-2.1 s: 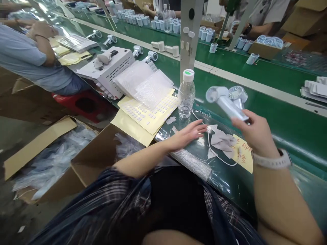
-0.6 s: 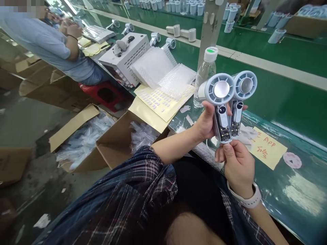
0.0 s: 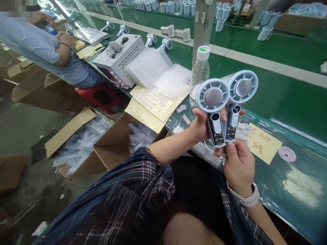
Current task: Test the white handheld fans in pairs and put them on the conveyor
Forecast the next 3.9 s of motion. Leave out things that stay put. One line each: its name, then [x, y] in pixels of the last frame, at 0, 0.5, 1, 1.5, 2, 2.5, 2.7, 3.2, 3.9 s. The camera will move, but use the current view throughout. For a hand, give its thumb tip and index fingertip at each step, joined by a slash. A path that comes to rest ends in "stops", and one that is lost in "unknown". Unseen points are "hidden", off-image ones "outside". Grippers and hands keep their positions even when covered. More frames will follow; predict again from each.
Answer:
pale blue-white handheld fan: [214, 110] [242, 135] [236, 114] [234, 114] [232, 116] [233, 118] [234, 119] [231, 121] [253, 125]
pale blue-white handheld fan: [239, 101] [288, 131] [287, 138] [283, 135] [274, 140] [270, 139] [272, 139] [266, 138] [280, 141]
white charging cable: [209, 146] [231, 149] stops
left hand: [189, 105]/[221, 119] [233, 131]/[236, 125] [242, 140]/[236, 120] [239, 139]/[231, 122] [239, 133]/[230, 122] [239, 133]/[231, 122] [239, 134]/[231, 123] [238, 126]/[226, 120] [246, 143]/[245, 128]
right hand: [229, 141]/[225, 149] [256, 149]/[256, 134] [267, 152]/[265, 143] [263, 150]/[261, 142] [263, 150]/[258, 142] [260, 147]/[255, 142] [262, 148]/[257, 140] [272, 146]/[255, 141] [284, 144]/[268, 135]

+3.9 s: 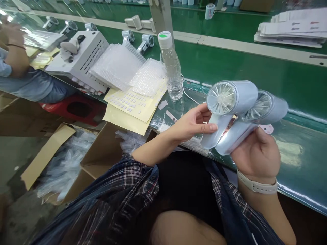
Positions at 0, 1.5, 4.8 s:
pale blue-white handheld fan: [226, 109] [219, 115] [258, 119]
pale blue-white handheld fan: [253, 119] [255, 126] [272, 129]
left hand: [220, 129]/[221, 113] [218, 120]/[215, 113] [193, 108]/[195, 100]
right hand: [257, 121]/[243, 115] [264, 129]/[249, 122] [246, 133]/[267, 113]

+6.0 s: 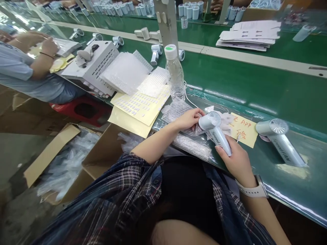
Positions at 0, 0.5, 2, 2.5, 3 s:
pale blue-white handheld fan: [281, 139] [281, 139] [281, 139] [273, 138] [218, 132]
bubble wrap bag: [154, 82] [154, 82] [154, 82] [154, 90] [185, 124]
left hand: [201, 122]/[205, 119] [195, 115]/[204, 106] [155, 86]/[158, 87] [160, 96]/[163, 97] [208, 120]/[211, 121]

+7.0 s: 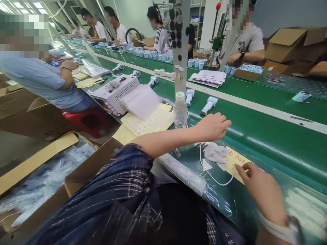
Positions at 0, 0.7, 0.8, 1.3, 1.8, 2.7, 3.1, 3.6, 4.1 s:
pale blue-white handheld fan: [190, 97] [191, 95] [195, 94] [222, 106] [214, 113] [194, 132] [198, 138] [218, 163] [206, 141]
pale blue-white handheld fan: [209, 105] [201, 98] [203, 98] [235, 105] [228, 112] [211, 131] [212, 133] [234, 149] [241, 162]
white charging cable: hidden [203, 161] [205, 162] [209, 167] [193, 169] [190, 172] [193, 173] [192, 138] [192, 138]
left hand: [222, 128]/[224, 124] [206, 102]/[196, 99] [207, 103]/[198, 99] [229, 105]/[229, 111] unknown

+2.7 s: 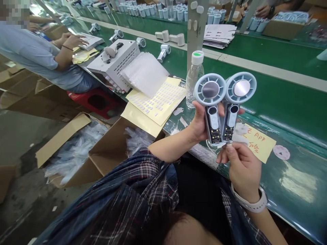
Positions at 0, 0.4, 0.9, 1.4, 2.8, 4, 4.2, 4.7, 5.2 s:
pale blue-white handheld fan: [211, 105] [217, 112] [242, 139] [227, 115] [233, 121] [241, 131] [246, 129] [241, 134] [248, 139]
pale blue-white handheld fan: [237, 102] [242, 104] [266, 123] [276, 138] [260, 140] [270, 148] [276, 145] [277, 153] [281, 156]
white charging cable: [209, 148] [213, 150] [212, 112] stops
left hand: [193, 93]/[224, 112] [201, 108]/[224, 121] [226, 139]/[228, 131] [238, 141]/[231, 124] [234, 140]/[228, 129] [236, 133]/[230, 128] [241, 143]/[239, 132] [238, 136]/[242, 137] [239, 154]/[244, 136]
right hand: [227, 144]/[223, 153] [232, 144]/[226, 150] [237, 149]/[240, 135] [254, 154]/[252, 146] [247, 150]/[245, 145] [271, 153]/[253, 145] [275, 151]/[257, 143] [283, 155]/[254, 151] [278, 160]/[267, 148]

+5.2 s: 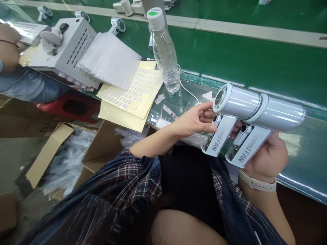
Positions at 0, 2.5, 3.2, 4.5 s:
pale blue-white handheld fan: [230, 114] [176, 79] [227, 118] hidden
pale blue-white handheld fan: [266, 125] [274, 111] [253, 112] [253, 112]
bubble wrap bag: [111, 60] [111, 60] [111, 60] [168, 96]
left hand: [221, 133]/[228, 111] [189, 84]/[194, 74] [140, 83]/[143, 85] [183, 105]/[180, 108]
right hand: [263, 129]/[252, 119] [246, 114]/[267, 97] [225, 131]/[224, 128] unknown

